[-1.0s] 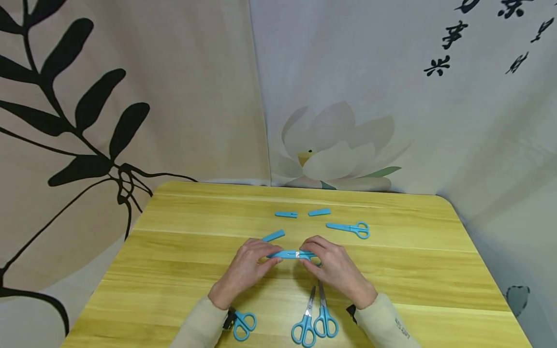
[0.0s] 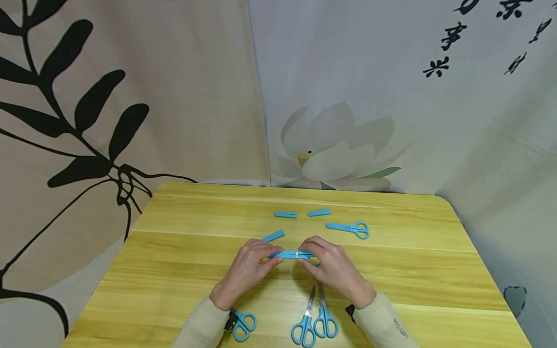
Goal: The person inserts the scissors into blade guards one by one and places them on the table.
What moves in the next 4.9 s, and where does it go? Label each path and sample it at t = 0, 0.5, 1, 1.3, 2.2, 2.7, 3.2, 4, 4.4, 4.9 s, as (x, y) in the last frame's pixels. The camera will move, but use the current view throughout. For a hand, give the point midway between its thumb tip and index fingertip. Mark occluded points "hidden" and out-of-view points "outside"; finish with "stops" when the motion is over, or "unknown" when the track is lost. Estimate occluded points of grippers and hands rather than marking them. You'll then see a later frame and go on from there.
blue-handled scissors: (303, 255) (302, 255) (302, 255) (302, 256) (302, 254) (303, 255) (306, 254) (350, 255) (359, 255) (355, 250)
blue blade guard: (284, 255) (285, 255) (286, 254) (286, 256) (286, 253) (287, 253) (287, 253) (332, 251) (341, 252) (338, 248)
right hand: (294, 257) (294, 256) (293, 256) (294, 258) (294, 256) (295, 256) (299, 256) (342, 256) (349, 256) (346, 251)

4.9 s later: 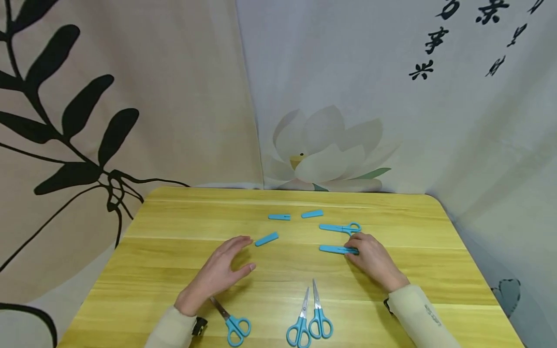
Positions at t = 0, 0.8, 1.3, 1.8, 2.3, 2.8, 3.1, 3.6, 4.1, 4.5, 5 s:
blue-handled scissors: (319, 313) (319, 313) (319, 313) (319, 313) (318, 313) (327, 305) (329, 300) (331, 297) (334, 291) (337, 287) (342, 275)
left hand: (248, 252) (242, 251) (257, 241) (266, 238) (265, 239) (262, 238) (256, 235) (252, 235) (252, 236) (254, 236) (265, 239)
right hand: (340, 251) (328, 246) (325, 249) (329, 252) (314, 281) (321, 280) (321, 281) (320, 299) (326, 294) (328, 289) (332, 277)

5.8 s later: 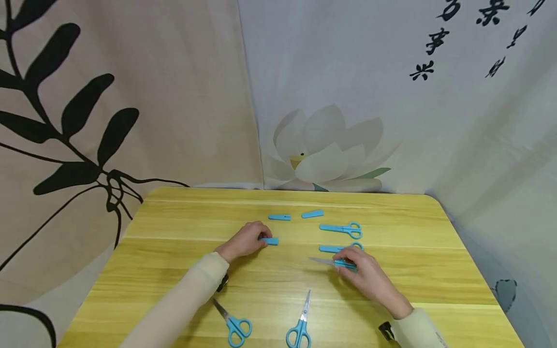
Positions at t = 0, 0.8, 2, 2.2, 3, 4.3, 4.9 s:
blue-handled scissors: (338, 263) (327, 251) (308, 252) (306, 252) (304, 254) (301, 254) (299, 253)
blue blade guard: (268, 241) (262, 237) (258, 251) (258, 252) (260, 254) (266, 253) (270, 253)
left hand: (265, 241) (258, 238) (255, 252) (255, 253) (257, 256) (262, 254) (265, 254)
right hand: (329, 264) (319, 253) (300, 253) (298, 254) (296, 256) (293, 255) (290, 255)

